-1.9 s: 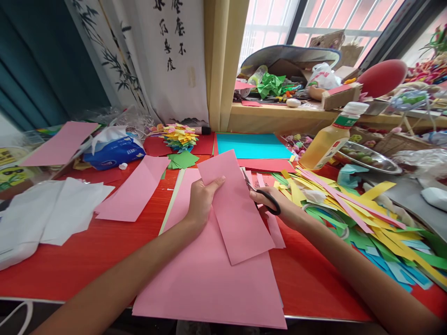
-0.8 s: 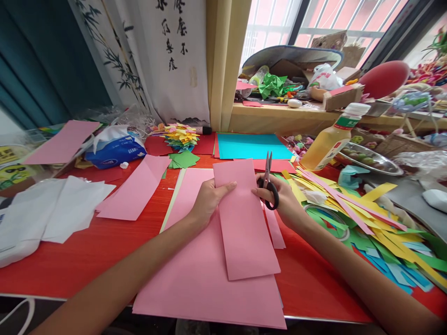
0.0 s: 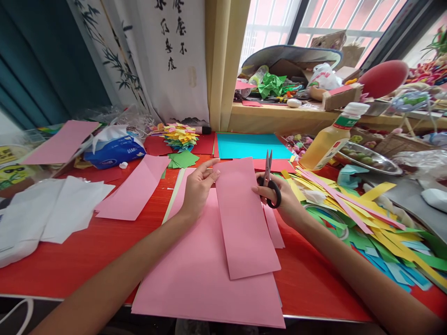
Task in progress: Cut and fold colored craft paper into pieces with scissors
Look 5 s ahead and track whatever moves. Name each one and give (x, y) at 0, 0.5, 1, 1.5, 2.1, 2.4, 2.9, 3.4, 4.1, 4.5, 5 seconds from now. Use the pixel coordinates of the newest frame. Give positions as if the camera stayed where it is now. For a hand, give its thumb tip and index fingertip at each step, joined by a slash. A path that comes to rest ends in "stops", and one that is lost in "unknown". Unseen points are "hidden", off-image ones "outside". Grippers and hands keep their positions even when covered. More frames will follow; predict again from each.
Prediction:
black-handled scissors: (270, 183) (271, 181) (265, 186) (260, 194) (262, 193) (273, 180) (262, 189) (268, 184) (290, 175) (286, 179) (297, 167)
folded pink paper sheet: (245, 219) (246, 218) (236, 200) (234, 196) (237, 204) (229, 216) (200, 225) (213, 193) (229, 148) (229, 156) (221, 156)
left hand: (221, 172)/(222, 161) (226, 174)/(226, 162) (228, 175)/(229, 172) (228, 172)/(228, 170) (231, 178)/(234, 172) (235, 187)/(236, 182) (225, 220)/(225, 221) (219, 185)/(214, 184) (226, 162)/(232, 159) (238, 175)/(239, 174) (228, 169)/(229, 168)
right hand: (255, 189)/(255, 184) (257, 187)/(257, 180) (254, 184)/(259, 198) (246, 193)/(266, 203) (247, 190)/(263, 203) (263, 177)/(260, 187) (249, 201)/(248, 190) (255, 194)/(261, 186) (271, 177)/(280, 174) (268, 180)/(275, 181) (284, 164)/(274, 170)

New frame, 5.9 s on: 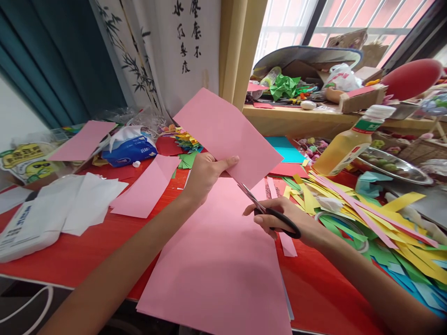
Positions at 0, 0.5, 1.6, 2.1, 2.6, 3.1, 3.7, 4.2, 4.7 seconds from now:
folded pink paper sheet: (228, 138) (226, 133) (226, 135) (230, 140) (232, 142) (234, 145) (237, 149) (242, 153) (243, 156)
left hand: (244, 157)/(242, 157) (244, 157)/(242, 156) (241, 158)/(240, 156) (245, 161)/(242, 166) (245, 160)/(243, 165) (246, 162)/(246, 165) (248, 165)/(246, 171) (249, 171)/(242, 182) unknown
right hand: (250, 218)/(248, 222) (250, 217)/(249, 222) (252, 219)/(262, 228) (252, 219)/(257, 226) stops

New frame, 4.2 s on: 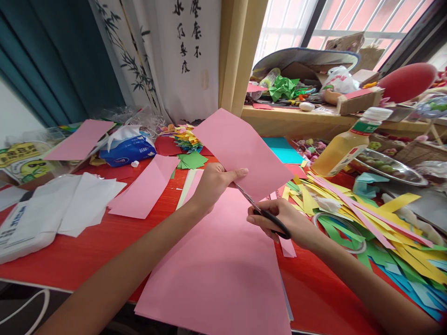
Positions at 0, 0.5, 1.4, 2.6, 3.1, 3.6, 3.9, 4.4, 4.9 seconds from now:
black-handled scissors: (262, 211) (262, 211) (263, 212) (263, 213) (263, 213) (263, 213) (257, 214) (256, 204) (256, 195)
folded pink paper sheet: (242, 154) (243, 156) (245, 161) hidden (244, 162) (241, 160) (231, 161) (247, 188) (223, 153)
right hand: (248, 219)/(256, 227) (248, 220)/(258, 228) (250, 221)/(261, 229) (249, 218)/(274, 234) (249, 219)/(275, 235) (248, 222)/(262, 233) (254, 224)/(246, 212) (262, 202)/(251, 193) (235, 234)/(223, 214)

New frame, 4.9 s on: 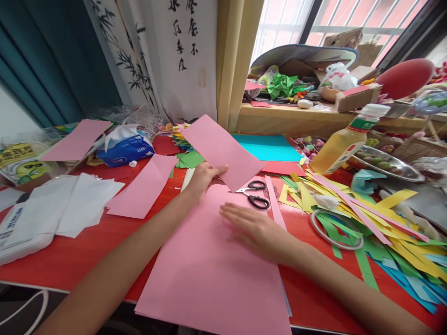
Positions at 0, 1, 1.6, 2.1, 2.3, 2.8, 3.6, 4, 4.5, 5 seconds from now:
folded pink paper sheet: (221, 152) (228, 168) (259, 184) (245, 216) (245, 219) (252, 216) (257, 218) (257, 219) (251, 227) (251, 229)
pink paper rectangle: hidden hidden hidden hidden hidden hidden hidden (240, 246) (161, 180) (155, 186)
long pink paper strip: (277, 208) (295, 206) (318, 227) stops
left hand: (231, 168)/(230, 171) (233, 174)/(231, 179) (255, 201)/(257, 202) (238, 174)/(237, 160) (241, 177)/(239, 162) (241, 175)/(239, 161) (237, 177)/(241, 163) (243, 182)/(243, 171) (174, 147)/(174, 149) (172, 155)/(170, 146)
right hand: (234, 233)/(222, 213) (316, 271)/(309, 238) (277, 177)/(264, 178) (264, 187)/(253, 184) (266, 187)/(255, 187) (270, 187)/(262, 190) (269, 188)/(267, 194) (273, 187)/(266, 191) (262, 194)/(254, 192) (262, 195)/(253, 192)

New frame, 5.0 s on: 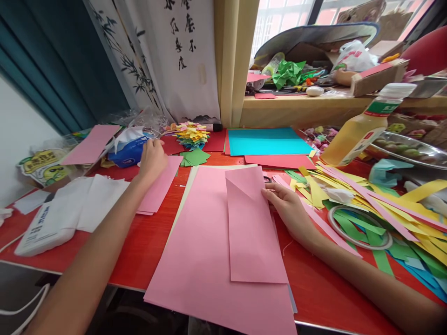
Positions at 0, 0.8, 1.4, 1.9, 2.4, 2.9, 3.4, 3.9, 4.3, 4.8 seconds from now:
folded pink paper sheet: (253, 224) (251, 230) (260, 263) (244, 247) (233, 230) (252, 261) (253, 271) (252, 271) (253, 271) (259, 271)
pink paper rectangle: (159, 184) (149, 184) stops
left hand: (174, 153)/(173, 144) (222, 182)/(230, 172) (241, 208)/(247, 201) (226, 180)/(228, 178) (223, 273)/(234, 253) (234, 199)/(229, 201) (240, 207)/(241, 213) (242, 207)/(243, 215) (243, 207)/(244, 216) (237, 206)/(239, 211)
right hand: (264, 189)/(255, 187) (261, 192)/(251, 187) (250, 199)/(239, 207) (256, 192)/(244, 209) (272, 175)/(251, 189) (256, 201)/(244, 198) (246, 210)/(245, 215) (247, 211)/(243, 217) (245, 211)/(244, 218) (250, 204)/(245, 212)

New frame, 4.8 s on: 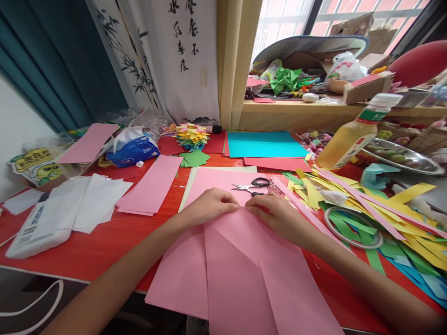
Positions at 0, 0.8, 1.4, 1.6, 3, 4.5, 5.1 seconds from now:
folded pink paper sheet: (261, 270) (262, 273) (259, 271) (260, 272) (249, 265) (254, 265) (253, 265)
left hand: (239, 206)/(241, 212) (244, 212)/(243, 215) (245, 215)/(241, 216) (245, 215)/(240, 216) (212, 198)/(209, 200) (209, 210)/(216, 202) (213, 218)/(215, 222)
right hand: (252, 205)/(246, 213) (249, 211)/(244, 221) (249, 211)/(242, 218) (250, 210)/(244, 219) (242, 215)/(234, 198) stops

